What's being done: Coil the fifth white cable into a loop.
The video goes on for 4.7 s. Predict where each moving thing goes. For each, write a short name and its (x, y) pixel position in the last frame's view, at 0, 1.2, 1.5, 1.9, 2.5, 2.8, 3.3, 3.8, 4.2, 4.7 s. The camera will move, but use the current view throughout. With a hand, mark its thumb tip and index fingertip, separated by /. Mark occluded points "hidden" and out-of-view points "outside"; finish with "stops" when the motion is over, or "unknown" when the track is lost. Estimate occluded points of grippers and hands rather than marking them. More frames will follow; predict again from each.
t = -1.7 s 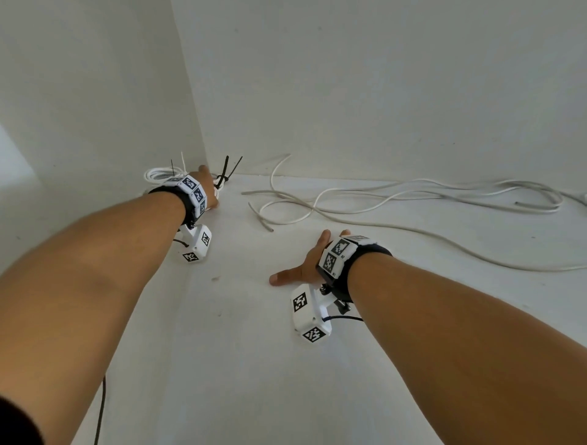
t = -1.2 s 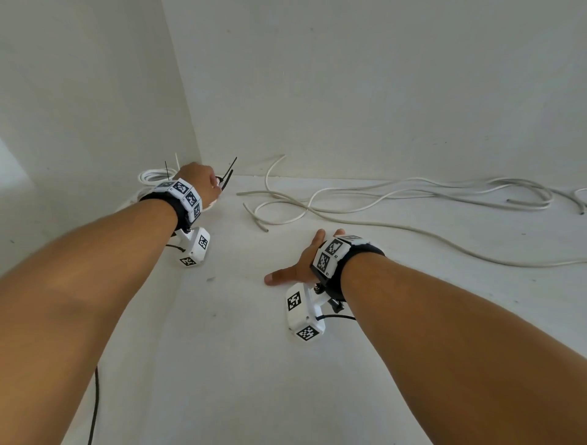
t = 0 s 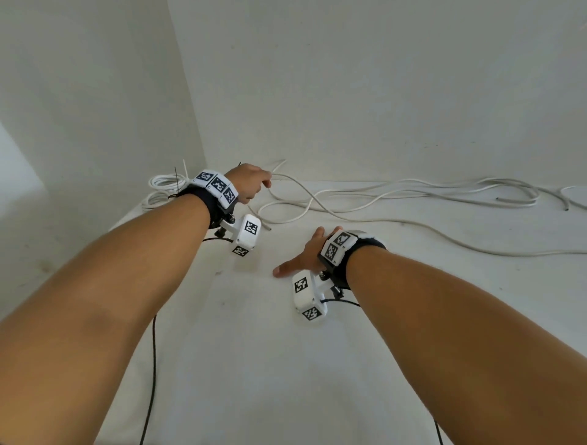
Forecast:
white cable: (413, 223) (579, 356) outside outside outside outside (333, 284) (354, 280) (355, 232) (318, 252)
left hand: (268, 176)/(267, 187) (296, 193)/(318, 194) (306, 209)/(323, 220) (328, 252)/(326, 271) (335, 220)/(345, 243) (317, 184)/(340, 188) (319, 225)/(311, 245) (328, 223)/(330, 259) (325, 181)/(334, 211) (310, 191)/(310, 210)
right hand: (269, 274)/(316, 246) (313, 255)/(306, 261) (323, 267)/(325, 273) (337, 269)/(335, 268) (353, 205)/(353, 219) (328, 237)/(335, 274) (323, 267)/(329, 275) (340, 234)/(343, 232) (345, 198)/(351, 234) (319, 256)/(315, 269)

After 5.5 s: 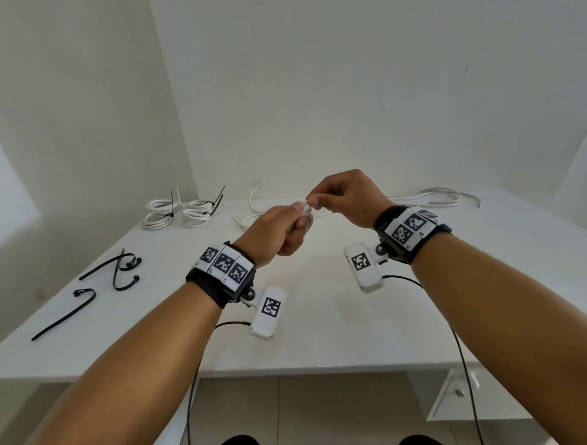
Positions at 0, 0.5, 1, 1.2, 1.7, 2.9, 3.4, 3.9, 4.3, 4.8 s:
white cable: (306, 211) (290, 193) (289, 234) (297, 234) (303, 202) (293, 227) (297, 214) (283, 187) (277, 176) (279, 170)
left hand: (299, 202)/(295, 224) (290, 174)/(293, 188) (287, 221)/(284, 234) (296, 227)/(293, 244) (292, 179)/(308, 201) (298, 203)/(307, 233) (291, 192)/(293, 216) (277, 169)/(288, 183) (284, 172)/(290, 190) (292, 171)/(291, 179)
right hand: (308, 199)/(311, 201) (296, 221)/(296, 235) (293, 241)/(296, 243) (304, 228)/(309, 225) (310, 181)/(313, 194) (302, 217)/(303, 216) (308, 188)/(306, 188) (308, 198)/(296, 211) (295, 211)/(292, 205) (291, 213)/(287, 214)

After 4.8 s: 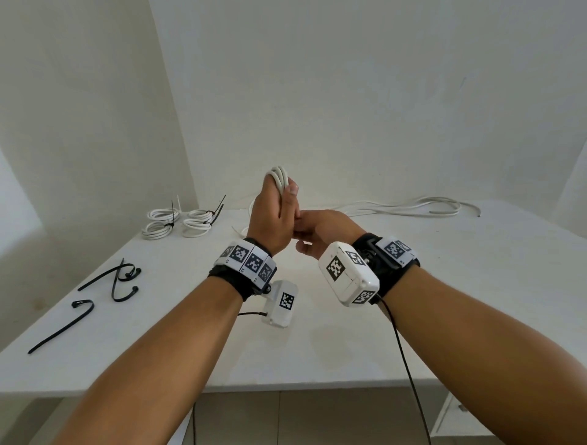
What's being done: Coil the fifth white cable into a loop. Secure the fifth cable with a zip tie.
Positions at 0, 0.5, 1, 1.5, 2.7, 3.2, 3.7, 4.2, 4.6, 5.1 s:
white cable: (279, 182) (267, 184) (199, 224) (10, 304) (170, 273) (244, 233) (280, 208) (261, 212) (260, 220) (256, 234)
black zip tie: (64, 328) (64, 328) (64, 328) (64, 328) (163, 228) (261, 193) (315, 185) (288, 179) (287, 193) (295, 209)
left hand: (292, 183)/(291, 191) (272, 181)/(275, 194) (187, 201)/(194, 231) outside (158, 239)/(152, 260) (235, 202)/(241, 221) (255, 194)/(264, 199) (230, 183)/(248, 194) (240, 187)/(245, 206) (257, 202)/(237, 218)
right hand: (290, 224)/(286, 225) (281, 237)/(275, 234) (220, 266)/(206, 268) (87, 312)/(80, 310) (154, 235)/(167, 252) (244, 198)/(244, 225) (302, 179)/(287, 210) (273, 184)/(273, 215) (267, 204)/(270, 224) (295, 200)/(282, 214)

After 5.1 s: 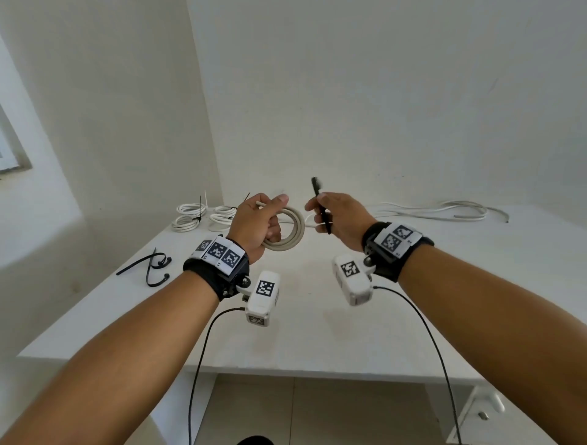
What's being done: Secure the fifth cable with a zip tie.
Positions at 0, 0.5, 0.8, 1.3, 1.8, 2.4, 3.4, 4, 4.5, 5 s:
white cable: (283, 228) (299, 247) (302, 255) (307, 253) (304, 253) stops
black zip tie: (321, 206) (318, 204) (313, 212) (316, 216) (297, 213) (299, 228) (309, 227) (312, 230) (317, 231) (317, 233)
left hand: (285, 198)/(266, 212) (295, 211)/(293, 227) (295, 221)/(295, 234) (297, 219)/(302, 231) (295, 225)/(302, 229) (292, 229)/(298, 239) (297, 225)/(301, 233) (302, 225)/(302, 235) (305, 218)/(306, 230) (305, 223)/(311, 232)
right hand: (320, 198)/(307, 210) (310, 211)/(307, 213) (307, 220)/(303, 224) (304, 223)/(301, 238) (304, 246)/(300, 222) (311, 231)/(308, 234) (310, 217)/(313, 217) (310, 223)/(310, 227) (315, 221)/(314, 227) (316, 224)/(313, 229)

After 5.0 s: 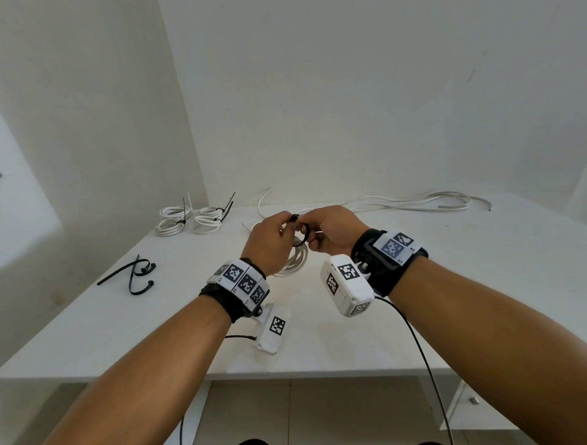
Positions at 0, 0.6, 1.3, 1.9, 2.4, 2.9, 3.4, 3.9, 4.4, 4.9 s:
white cable: (290, 255) (293, 258) (290, 262) (299, 270) (299, 269) (295, 275) (258, 270) (170, 242) (177, 216) (211, 234)
black zip tie: (303, 231) (303, 231) (307, 238) (310, 240) (300, 240) (306, 233) (261, 227) (175, 212) (183, 202) (223, 223)
left hand: (290, 221)/(296, 231) (290, 221)/(297, 232) (296, 226)/(304, 237) (305, 231)/(311, 245) (293, 234)/(310, 243) (306, 251)/(299, 253) (270, 249)/(258, 250) (169, 220)/(181, 222) (178, 215)/(184, 213) (215, 243)/(212, 236)
right hand: (301, 222)/(298, 227) (296, 215)/(298, 220) (300, 223)/(303, 229) (307, 222)/(311, 230) (297, 221)/(298, 230) (303, 218)/(300, 229) (254, 219)/(257, 236) (214, 273)/(245, 266) (215, 285)/(253, 248) (216, 285)/(254, 247)

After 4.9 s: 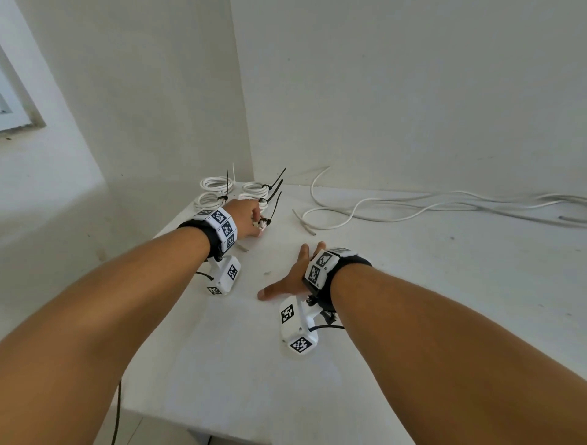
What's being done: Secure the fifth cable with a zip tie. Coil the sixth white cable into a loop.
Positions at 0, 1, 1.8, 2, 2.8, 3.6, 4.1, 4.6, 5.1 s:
white cable: (436, 204) (436, 204) (457, 190) (462, 185) (522, 224) (494, 220) (439, 224) (428, 217) (389, 233)
left hand: (260, 233)/(257, 223) (279, 214)/(278, 214) (341, 195)/(340, 203) (358, 166)/(362, 172) (481, 195)/(480, 227) (452, 212)/(433, 234) (444, 220)/(434, 258) (470, 191)/(478, 222) (414, 176)/(424, 198)
right hand: (261, 296)/(307, 245) (272, 298)/(305, 247) (363, 294)/(392, 240) (364, 288)/(390, 244) (453, 212)/(461, 252) (425, 262)/(418, 266) (457, 236)/(469, 231) (449, 204)/(440, 235) (402, 250)/(423, 275)

